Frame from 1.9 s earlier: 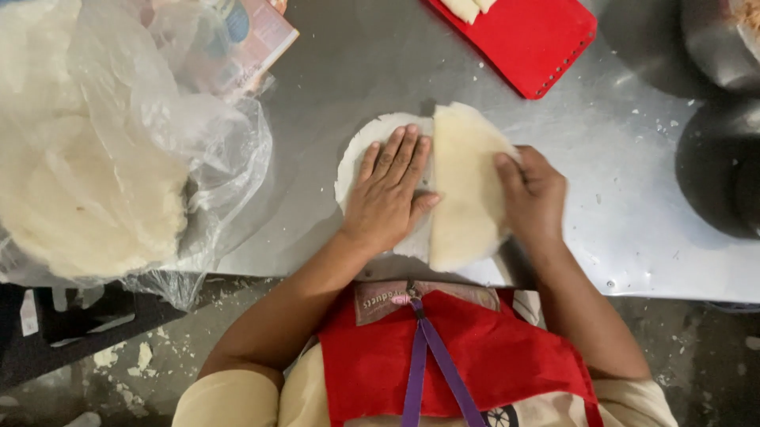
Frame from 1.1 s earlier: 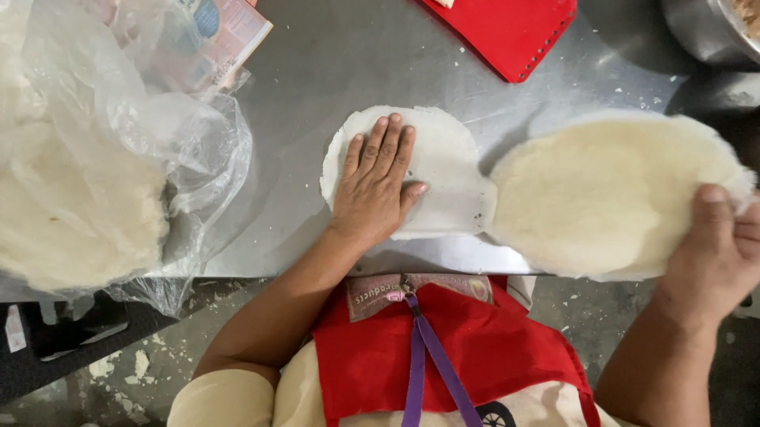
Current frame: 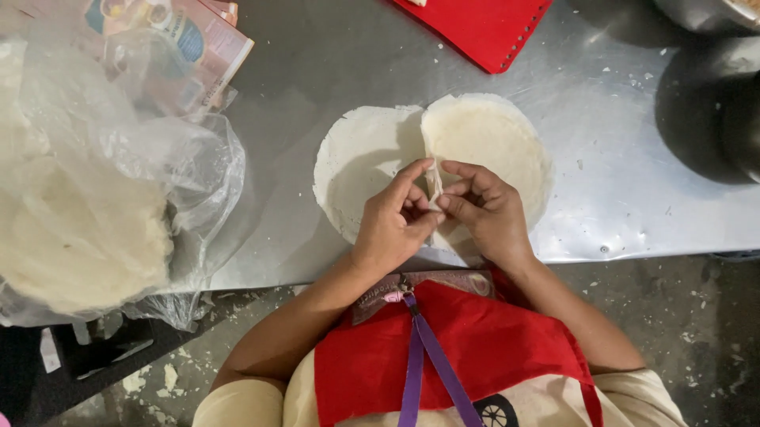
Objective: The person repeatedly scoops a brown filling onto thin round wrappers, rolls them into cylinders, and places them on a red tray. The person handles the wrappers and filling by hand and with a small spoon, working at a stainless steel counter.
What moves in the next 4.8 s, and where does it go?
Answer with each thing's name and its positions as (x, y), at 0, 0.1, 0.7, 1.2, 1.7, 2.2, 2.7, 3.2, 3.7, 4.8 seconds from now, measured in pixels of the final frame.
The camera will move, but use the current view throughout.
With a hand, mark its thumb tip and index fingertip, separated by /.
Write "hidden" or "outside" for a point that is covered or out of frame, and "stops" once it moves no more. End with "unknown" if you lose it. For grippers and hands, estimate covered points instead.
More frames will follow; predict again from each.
stack of cream round wrappers: (487, 166) (488, 166) (490, 185) (462, 187) (495, 183) (531, 197) (434, 201) (309, 195) stops
thin pale spring roll wrapper: hidden hidden (421, 199) (423, 191) (409, 175) (378, 180) (158, 210) (435, 212) (402, 219) (437, 148)
left hand: (440, 214)/(430, 162) (436, 213)/(431, 168) (397, 201)/(400, 192) (419, 167)/(428, 168) (357, 153)/(365, 157) (293, 150)/(295, 153) (82, 226)/(85, 220) (344, 167)/(366, 149) (408, 188)/(416, 182) (394, 192)/(385, 156)
right hand: (437, 202)/(445, 166) (441, 200)/(447, 167) (475, 188)/(489, 159) (459, 184)/(460, 182) (542, 159)/(529, 169) (606, 168)/(598, 200) (470, 178)/(478, 159) (456, 176)/(457, 166) (420, 216)/(432, 118) (399, 192)/(399, 190)

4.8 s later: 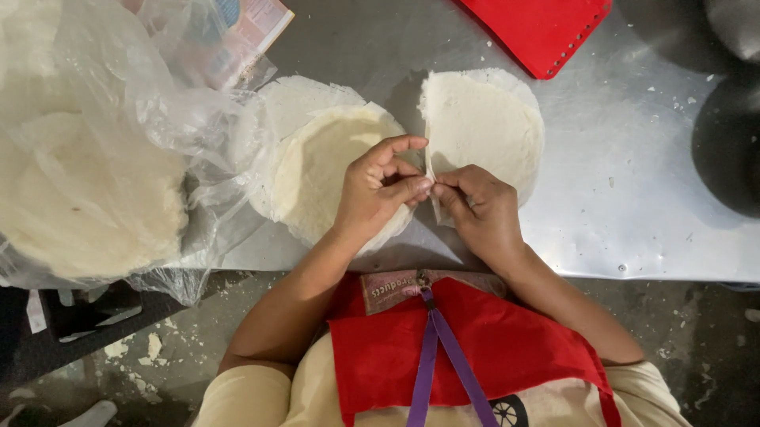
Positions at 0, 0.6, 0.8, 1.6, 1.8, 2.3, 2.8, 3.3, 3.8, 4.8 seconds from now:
thin pale spring roll wrapper: (481, 142) (480, 147) (504, 131) (460, 164) (461, 160) (453, 181) (460, 179) (457, 190) (467, 179) (575, 168)
left hand: (431, 183)/(424, 145) (411, 184)/(407, 138) (450, 167)/(501, 136) (422, 159)/(421, 151) (446, 161)/(449, 157) (424, 183)/(428, 175) (445, 171)/(457, 163) (439, 174)/(447, 164) (450, 157)/(449, 151) (235, 127)/(231, 132)
right hand: (433, 184)/(433, 181) (510, 149)/(502, 152) (467, 170)/(473, 166) (493, 154)/(480, 146) (473, 171)/(473, 146) (486, 151)/(479, 158) (436, 179)/(460, 167) (456, 162)/(459, 139) (492, 140)/(483, 158) (664, 129)/(649, 155)

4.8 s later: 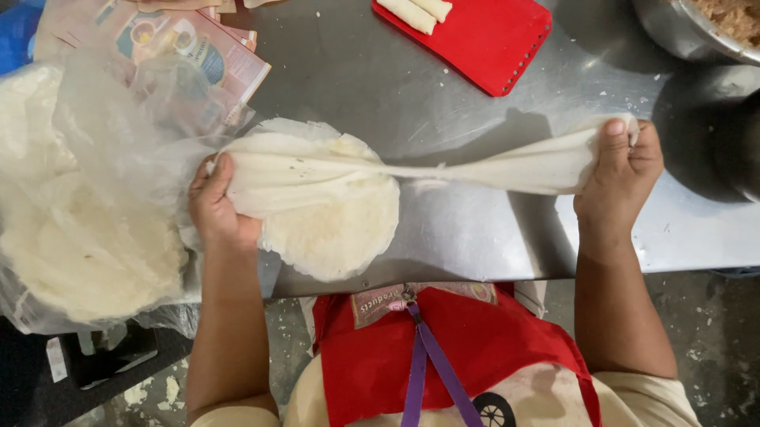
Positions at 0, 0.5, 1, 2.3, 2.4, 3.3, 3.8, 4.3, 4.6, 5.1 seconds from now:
thin pale spring roll wrapper: (540, 164) (593, 160) (445, 158) (462, 169) (452, 159) stops
thin pale torn wrapper: (303, 178) (262, 172) stops
fork with red handle: hidden hidden hidden outside outside outside (707, 39) (505, 205) (474, 206) (472, 178)
left hand: (228, 158)/(226, 163) (231, 169)/(226, 152) (444, 213)/(445, 211) (459, 172)/(467, 146) (454, 171)/(464, 147) (438, 236)/(461, 215) (421, 215)/(429, 211) (421, 212)/(422, 216) (417, 212)/(424, 214) (425, 218)/(425, 224)
right hand: (620, 120)/(612, 145) (647, 118)/(643, 123) (475, 207)/(482, 187) (486, 236)/(479, 214) (560, 186)/(568, 162) outside (753, 77)/(734, 70) (555, 217)/(536, 205) (525, 218)/(508, 206) (512, 206)/(501, 190)

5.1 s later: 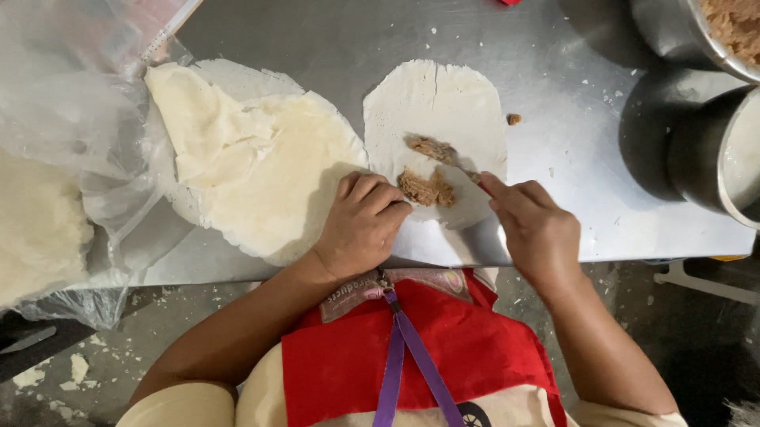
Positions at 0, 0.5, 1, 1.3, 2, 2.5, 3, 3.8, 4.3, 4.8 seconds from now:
thin pale spring roll wrapper: (435, 142) (435, 142) (435, 142) (435, 142) (444, 154) (451, 145) (442, 145) (446, 150) (450, 162) (468, 165)
fork with red handle: (465, 170) (462, 191) hidden hidden hidden hidden hidden hidden hidden hidden
left hand: (406, 207)/(404, 212) (406, 204)/(406, 211) (409, 211)/(413, 208) (419, 209)/(412, 214) (425, 218)/(423, 219) (438, 167)/(438, 154) (437, 211)/(451, 190) (441, 214)/(451, 195) (426, 231)/(444, 201) (436, 205)/(465, 184)
right hand: (495, 200)/(486, 182) (495, 210)/(479, 195) outside (507, 129)/(524, 109) (492, 207)/(484, 200) (489, 200)/(491, 183) (457, 204)/(463, 202) (457, 208)/(465, 188) (464, 214)/(462, 206) (483, 212)/(495, 186)

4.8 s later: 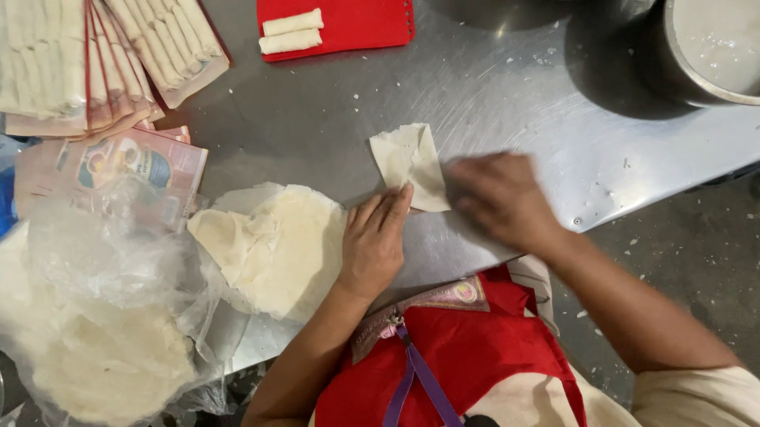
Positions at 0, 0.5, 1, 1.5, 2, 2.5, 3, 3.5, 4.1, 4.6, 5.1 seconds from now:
thin pale spring roll wrapper: (410, 168) (417, 176) (410, 179) (413, 177) (410, 166) (411, 170) (410, 166) (406, 156) (413, 132) (359, 118) outside
left hand: (399, 212)/(410, 185) (406, 221)/(417, 200) (409, 224)/(418, 201) (406, 226)/(401, 183) (415, 199)/(416, 184) (401, 168)/(401, 168) (406, 177)/(407, 168) (385, 142)/(386, 145) (407, 152)/(401, 119) (273, 106)/(278, 78) (270, 85)/(278, 62)
right hand: (451, 200)/(446, 174) (666, 104)/(693, 89) (415, 183)/(412, 146) (428, 240)/(420, 203) (415, 192)/(419, 177) (419, 163)/(429, 160) (413, 178)/(420, 164) (416, 135)/(420, 134) (425, 118)/(417, 128) (376, 119)/(372, 108) outside

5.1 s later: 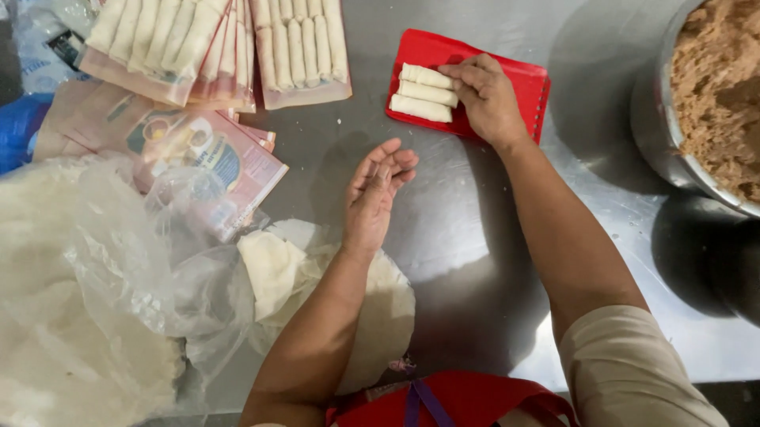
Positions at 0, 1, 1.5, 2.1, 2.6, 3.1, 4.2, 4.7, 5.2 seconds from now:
thin pale spring roll wrapper: (427, 77) (411, 94) (411, 94) (411, 94) (411, 94) (411, 94) hidden hidden hidden
thin pale torn wrapper: (273, 268) (333, 306) (447, 274) (459, 258) stops
fork with red handle: outside outside outside outside outside outside (502, 307) outside (538, 306)
left hand: (383, 169)/(396, 144) (312, 333)/(309, 318) (385, 294)/(386, 284) (529, 234)/(550, 198) (441, 325)/(455, 319) (437, 315)/(444, 315) (438, 317)/(439, 306) (436, 320)/(440, 309) (438, 319)/(445, 313)
right hand: (457, 80)/(442, 67) (406, 338)/(402, 256) (527, 260)/(523, 267) (480, 342)/(468, 308) (505, 323)/(493, 318) outside (531, 314)/(509, 296) outside (570, 322)/(553, 297)

